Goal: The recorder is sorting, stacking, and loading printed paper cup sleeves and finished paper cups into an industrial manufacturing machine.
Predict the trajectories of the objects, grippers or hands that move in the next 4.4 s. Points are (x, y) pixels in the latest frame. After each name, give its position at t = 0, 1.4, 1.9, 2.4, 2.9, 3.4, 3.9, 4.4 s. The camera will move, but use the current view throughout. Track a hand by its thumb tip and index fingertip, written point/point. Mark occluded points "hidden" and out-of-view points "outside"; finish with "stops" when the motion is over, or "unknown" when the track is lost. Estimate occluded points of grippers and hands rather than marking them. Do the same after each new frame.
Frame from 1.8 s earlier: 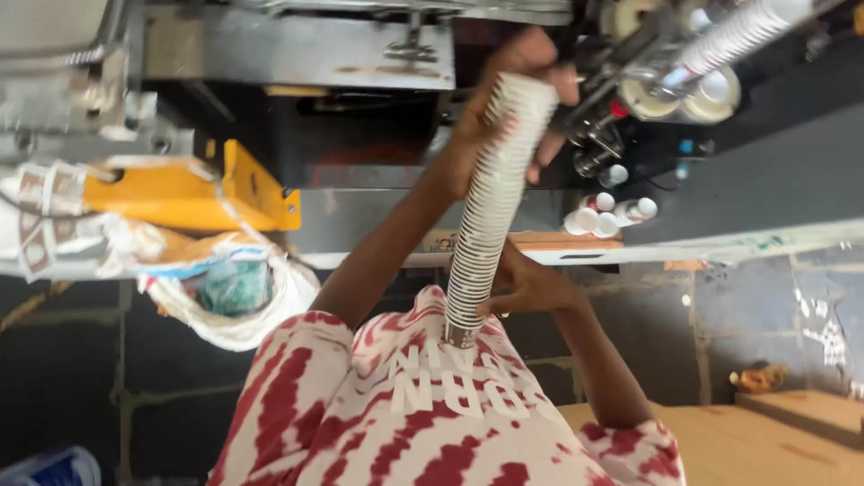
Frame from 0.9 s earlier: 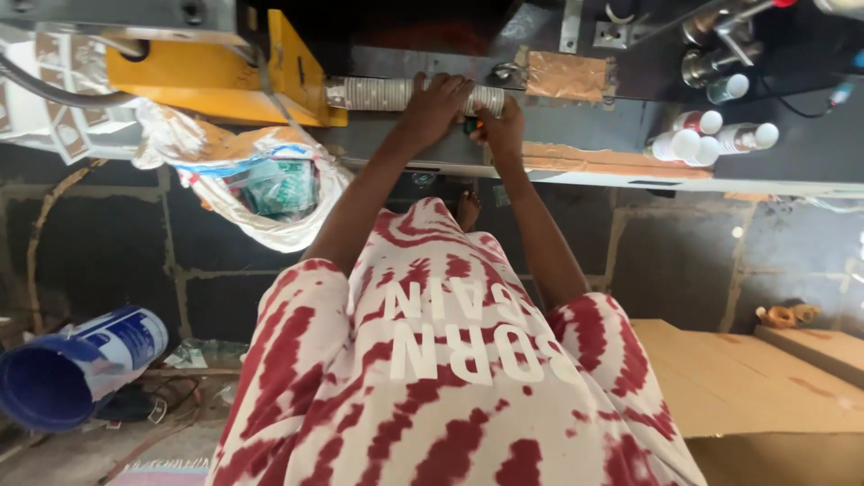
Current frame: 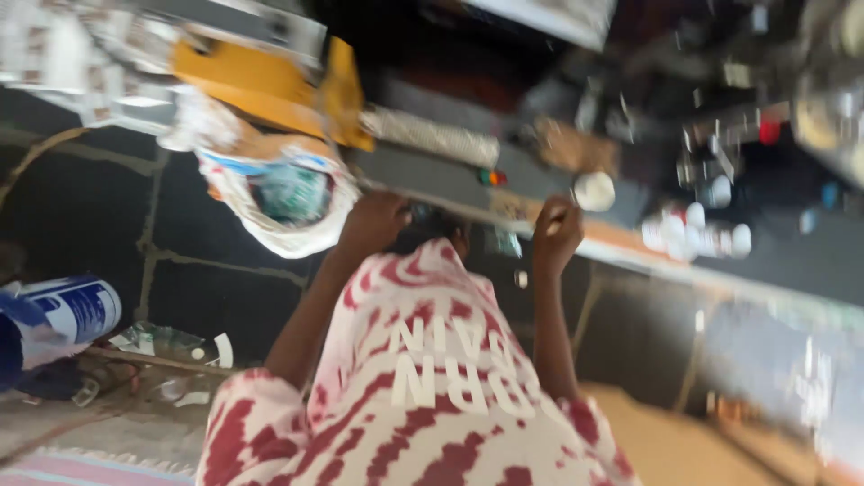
bundle of brown sleeves with striped print: hidden outside outside (33, 86) outside outside outside outside
left hand: (409, 219)/(402, 210) outside outside (34, 69)/(14, 54) outside outside outside outside
right hand: (553, 204)/(553, 206) (80, 182)/(77, 174) (79, 93)/(88, 83) (104, 91)/(162, 84) (31, 102)/(82, 88) outside/(16, 66) outside outside

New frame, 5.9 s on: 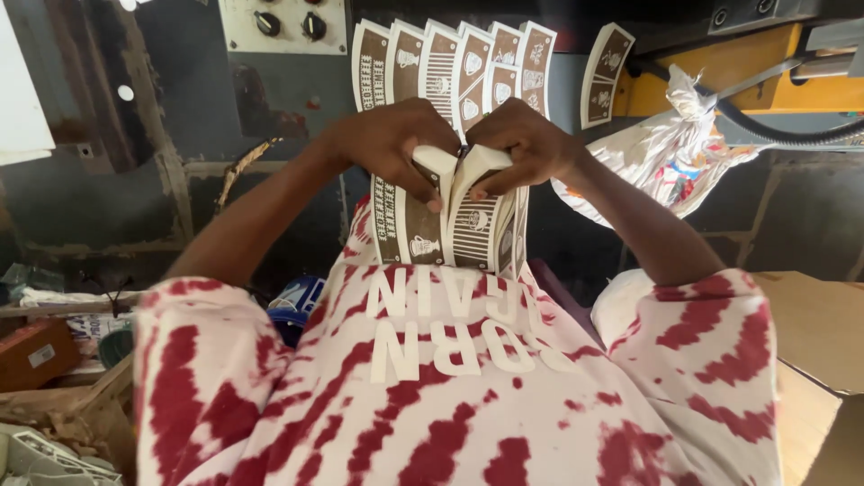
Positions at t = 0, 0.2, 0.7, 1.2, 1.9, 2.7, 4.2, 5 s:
bundle of brown sleeves with cup print: (412, 209) (411, 211) (406, 213) (406, 189) (416, 145) (476, 25) (392, 81) (356, 83)
bundle of brown sleeves with striped print: (486, 213) (485, 215) (497, 220) (506, 69) (530, 65) stops
left hand: (432, 213)/(438, 186) (435, 213)/(444, 189) (426, 209)/(426, 184) (414, 163)/(414, 145) (426, 114)/(415, 92) (461, 53)/(452, 39) (364, 87)/(379, 84) (347, 110)/(339, 63)
right hand: (478, 200)/(481, 177) (477, 196)/(468, 173) (484, 203)/(484, 179) (560, 60)/(556, 63) (452, 151)/(452, 86) (469, 94)/(490, 43) (421, 110)/(415, 95) (361, 104)/(361, 43)

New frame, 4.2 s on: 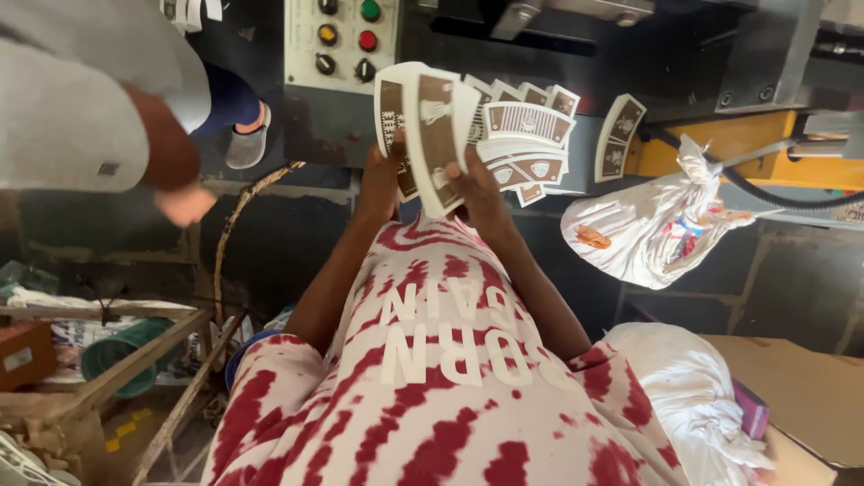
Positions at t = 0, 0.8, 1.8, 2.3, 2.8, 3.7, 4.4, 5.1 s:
bundle of brown sleeves with cup print: (425, 132) (378, 122) (370, 114) (349, 121) (550, 186) stops
left hand: (400, 136)/(412, 133) (376, 151)/(376, 110) (368, 141)/(349, 97) (368, 127)/(347, 124) (399, 135)/(373, 103) (440, 166)/(414, 153) (415, 195)/(393, 184) (417, 196)/(396, 185)
right hand: (455, 164)/(447, 149) (391, 148)/(400, 96) (417, 143)/(430, 99) (434, 137)/(449, 107) (601, 138)/(604, 138) (535, 107)/(532, 105) (526, 119)/(522, 116) (526, 117)/(522, 114)

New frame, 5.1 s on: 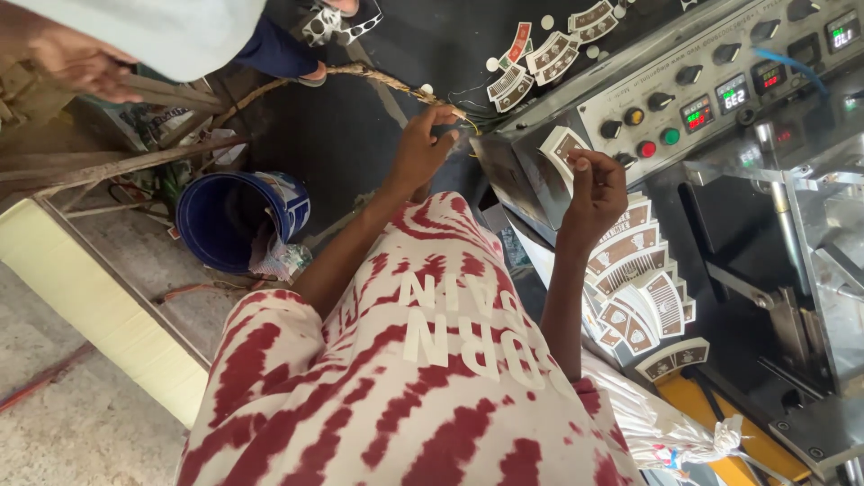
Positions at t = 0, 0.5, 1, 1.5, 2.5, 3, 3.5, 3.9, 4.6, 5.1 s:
left hand: (454, 134)/(450, 110) (455, 134)/(451, 112) (455, 134)/(450, 111) (455, 134)/(449, 113) (443, 189)/(435, 180) (434, 205)/(429, 192) (404, 211)/(397, 208) (402, 218)/(390, 218) (407, 210)/(397, 209) (414, 203)/(405, 201)
right hand: (583, 159)/(584, 155) (581, 157)/(584, 153) (579, 158)/(580, 155) (577, 157)/(578, 152) (575, 187)/(563, 176) (570, 183)/(562, 170) (568, 190)/(561, 176) (576, 192)/(563, 177) (577, 197)/(567, 183) (588, 202)/(579, 189)

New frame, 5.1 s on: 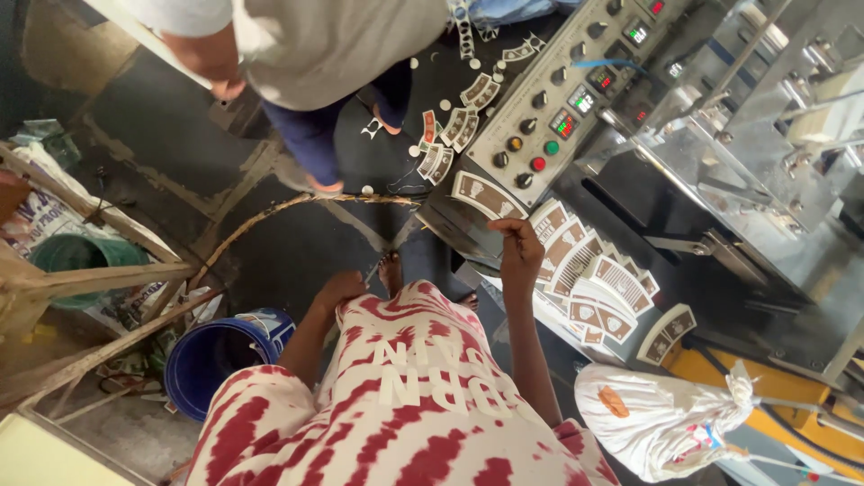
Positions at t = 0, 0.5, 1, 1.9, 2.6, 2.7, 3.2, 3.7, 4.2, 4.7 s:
bundle of brown sleeves with striped print: (613, 293) (613, 293) (613, 293) (538, 222) (587, 215) (589, 210) (600, 214) (597, 230) (607, 237) (573, 246)
left hand: (369, 286)/(360, 287) (387, 271)/(378, 270) (488, 217)/(487, 205) (511, 241)/(515, 253) (520, 215)/(516, 209) (525, 218)/(521, 206) (556, 223)/(544, 222) (552, 211)/(541, 216) (576, 250)/(582, 177) (527, 248)/(555, 207)
right hand: (509, 233)/(497, 225) (530, 250)/(521, 241) (615, 296)/(613, 281) (529, 236)/(555, 212) (532, 238)/(561, 216) (534, 235)/(560, 222) (535, 242)/(572, 230) (565, 259)/(570, 256) (560, 263)/(624, 243) (565, 284)/(599, 257)

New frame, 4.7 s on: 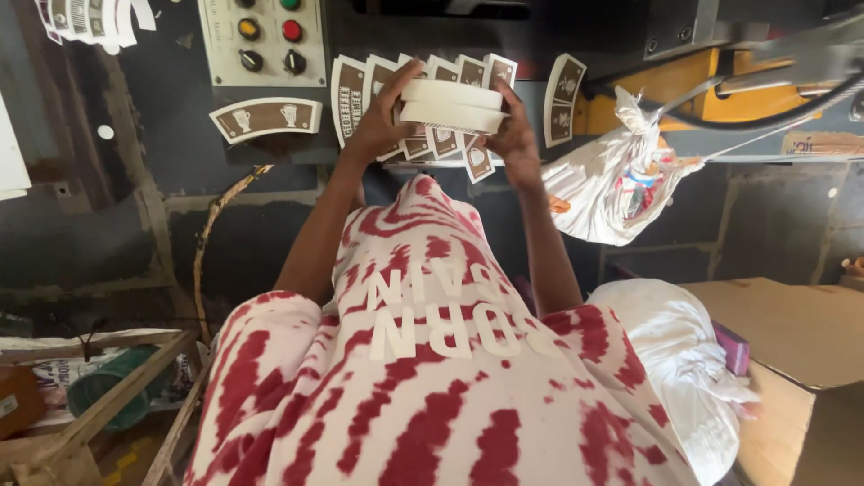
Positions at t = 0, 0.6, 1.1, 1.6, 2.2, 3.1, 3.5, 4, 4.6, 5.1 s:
bundle of brown sleeves with striped print: (452, 107) (448, 112) (449, 112) (420, 97) (253, 92) stops
loose brown printed cup sleeve: (477, 155) (477, 155) (477, 155) (477, 155) (477, 155) (477, 155) (482, 107) (389, 140) (333, 143) (324, 138)
left hand: (426, 133)/(421, 67) (414, 136)/(417, 84) (427, 139)/(444, 82) (386, 116)/(367, 70) (203, 94)/(195, 100) (380, 129)/(380, 116) (450, 142)/(441, 129) (391, 142)/(379, 125) (344, 155)/(343, 152) (341, 149)/(346, 153)
right hand: (483, 142)/(499, 86) (453, 140)/(509, 74) (463, 140)/(472, 85) (454, 121)/(461, 83) (289, 86)/(303, 90) (461, 169)/(487, 106) (504, 148)/(493, 113) (384, 214)/(380, 194) (423, 147)/(415, 113) (415, 162)/(441, 112)

